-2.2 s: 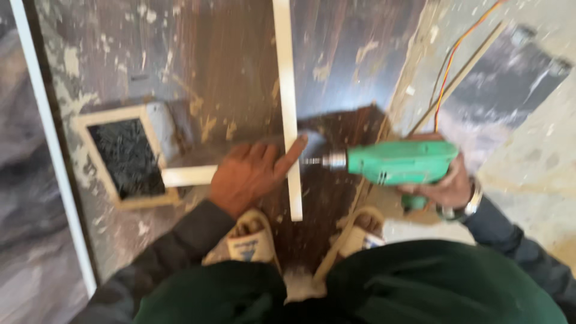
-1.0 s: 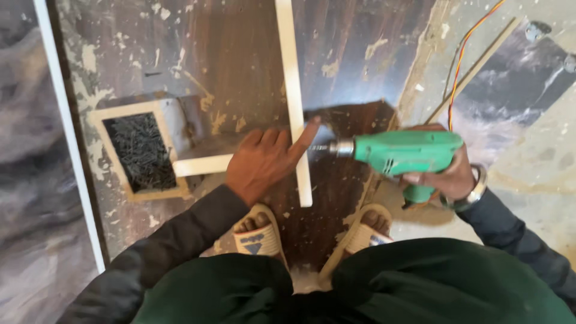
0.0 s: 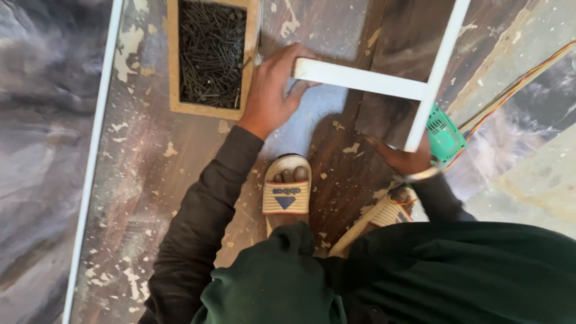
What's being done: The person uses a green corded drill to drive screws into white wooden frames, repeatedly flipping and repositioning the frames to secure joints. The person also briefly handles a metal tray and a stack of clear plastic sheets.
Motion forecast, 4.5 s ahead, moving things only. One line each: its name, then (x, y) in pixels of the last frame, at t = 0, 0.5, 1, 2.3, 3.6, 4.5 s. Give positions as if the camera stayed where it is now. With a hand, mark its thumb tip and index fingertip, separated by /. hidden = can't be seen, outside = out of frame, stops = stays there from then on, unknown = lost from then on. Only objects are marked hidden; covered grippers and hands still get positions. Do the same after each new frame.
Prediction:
joined laminated board frame: (414, 88) (511, 167) (476, 105) (393, 117) stops
left hand: (308, 81)/(311, 61) (395, 68)/(400, 23) (335, 2)/(338, 15) (352, 95)/(410, 67) (357, 89)/(415, 63) (359, 94)/(416, 65)
right hand: (368, 140)/(406, 94) (500, 223)/(575, 156) (544, 90)/(531, 75) (376, 163)/(367, 126) (370, 160)/(371, 122) (377, 159)/(373, 119)

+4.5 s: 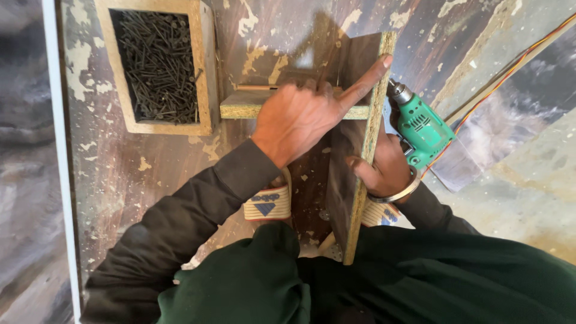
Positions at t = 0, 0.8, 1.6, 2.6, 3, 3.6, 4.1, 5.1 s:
green corded drill: (423, 131) (423, 131) (423, 131) (516, 157) (525, 210) (507, 205) (500, 193) (516, 142)
black screw: hidden hidden hidden hidden hidden (360, 126) (367, 124) (391, 95)
left hand: (327, 94)/(380, 64) (324, 105)/(379, 72) (257, 84)/(230, 45) (190, 75)/(195, 61) (365, 132)/(379, 121) (357, 125)/(364, 118) (355, 127)/(365, 113) (320, 135)/(397, 77)
right hand: (353, 161)/(348, 117) (355, 174)/(351, 146) (433, 141)/(470, 120) (494, 190)/(488, 168) (492, 220)/(529, 163) (472, 215)/(509, 170) (471, 210)/(502, 161) (523, 157)/(503, 138)

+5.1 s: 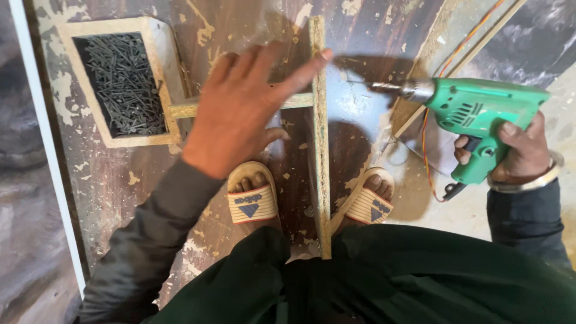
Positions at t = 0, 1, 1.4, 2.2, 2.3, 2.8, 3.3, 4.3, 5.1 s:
green corded drill: (481, 110) (458, 108) (460, 104) (446, 103) (444, 106) (437, 104) (437, 89) (436, 75) (424, 62)
joined laminated board frame: (317, 112) (312, 121) (308, 120) (313, 122) (312, 123) (310, 122) (306, 113) (306, 108) (303, 106)
black screw: (358, 83) (329, 107) (325, 108) (322, 117) (320, 118) hidden hidden hidden hidden
left hand: (282, 129)/(322, 57) (267, 98)/(326, 67) (266, 99)/(321, 70) (284, 103)/(325, 72) (282, 103)/(324, 73) (278, 102)/(319, 70) (272, 102)/(286, 53) (272, 89)/(295, 40) (273, 75)/(289, 22)
right hand: (499, 127)/(479, 111) (473, 122)/(456, 101) (465, 121)/(458, 93) (450, 126)/(444, 85) (448, 129)/(445, 88) (453, 129)/(435, 83) (450, 129)/(437, 78) (444, 104)/(425, 66) (433, 88)/(415, 43)

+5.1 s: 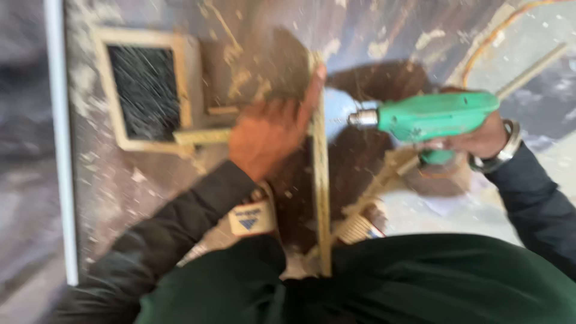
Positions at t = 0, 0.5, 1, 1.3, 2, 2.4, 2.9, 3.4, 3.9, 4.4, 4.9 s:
green corded drill: (434, 117) (437, 113) (413, 132) (450, 127) stops
joined laminated board frame: (317, 144) (315, 138) (313, 136) (311, 136) (333, 143) (332, 154) (320, 118) (296, 105) (253, 127) (262, 125) (263, 121)
marble-patterned side panel: (536, 108) (536, 108) (536, 108) (536, 108) (536, 108) (536, 108) (536, 108) (536, 108) (536, 108) (502, 132) (504, 161)
left hand: (292, 107)/(317, 69) (291, 107)/(318, 69) (274, 104)/(313, 69) (229, 142)/(178, 109) (263, 169)/(258, 114) (212, 195)/(263, 150) (241, 127)/(242, 112) (308, 199)/(274, 114) (272, 157)/(279, 110) (265, 152)/(272, 127) (264, 144)/(273, 129)
right hand: (438, 141)/(428, 97) (441, 138)/(432, 101) (415, 140)/(414, 128) (386, 164)/(400, 135) (375, 173)/(380, 145) (403, 156)/(387, 141) (362, 130)/(394, 104) (311, 111)/(332, 113) (406, 144)/(424, 119) (438, 159)/(484, 182) (508, 206)/(523, 227)

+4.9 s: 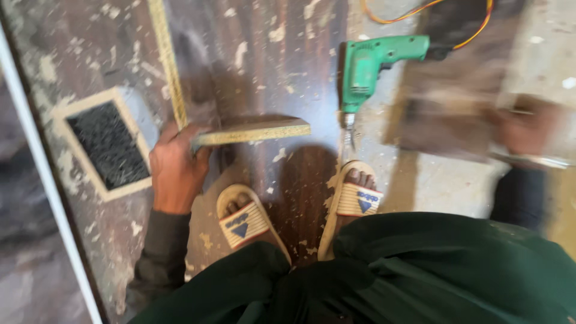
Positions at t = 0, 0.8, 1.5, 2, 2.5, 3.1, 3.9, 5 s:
green corded drill: (367, 67) (367, 67) (367, 67) (367, 67) (367, 67) (367, 67) (367, 67) (482, 133)
joined laminated board frame: (193, 121) (168, 128) (161, 137) (158, 139) (158, 138) (156, 139) (147, 146) (147, 146)
marble-patterned side panel: (455, 81) (295, 84) (286, 86) (285, 91) (285, 91) (285, 91) (281, 95) (281, 95)
left hand: (209, 144)/(207, 126) (190, 140)/(179, 121) (195, 147)/(188, 128) (190, 153)/(186, 131) (192, 151)/(186, 130) (195, 148)/(185, 131) (80, 136)/(69, 124) (89, 145)/(91, 144)
right hand: (479, 116)/(505, 128) (308, 117)/(315, 104) (300, 155)/(293, 112) (298, 152)/(292, 112) (300, 151)/(295, 113) (301, 151)/(298, 116) (382, 89)/(402, 63) (475, 157)/(470, 147)

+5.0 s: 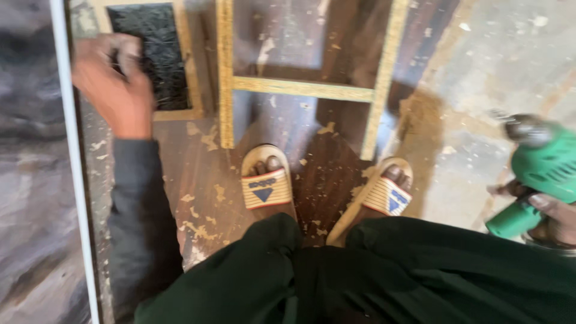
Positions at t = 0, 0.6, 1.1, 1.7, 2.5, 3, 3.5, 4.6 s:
green corded drill: (544, 171) (492, 150) (458, 154) (493, 144) (506, 145) (506, 135) (507, 127) (502, 122)
joined laminated board frame: (236, 79) (236, 79) (236, 79) (236, 79) (234, 79) (244, 71) (248, 60) (244, 53)
marble-patterned side panel: (378, 67) (378, 67) (378, 67) (378, 67) (378, 67) (384, 60) (374, 54) (370, 54)
black screw: hidden (310, 96) (286, 93) (372, 74) (404, 101) (385, 107) (373, 109) (362, 121)
left hand: (131, 51)/(134, 51) (285, 89)/(296, 87) (301, 95)/(315, 92) (398, 126)/(403, 114) (337, 88)/(394, 66) (333, 86)/(393, 67) (314, 90)/(387, 74) (336, 98)/(385, 77)
right hand: (525, 193)/(521, 180) (477, 178)/(515, 112) (452, 189)/(480, 115) (513, 179)/(492, 124) (521, 163)/(513, 137) (514, 157)/(510, 127) (510, 153)/(503, 117) (487, 155)/(498, 114)

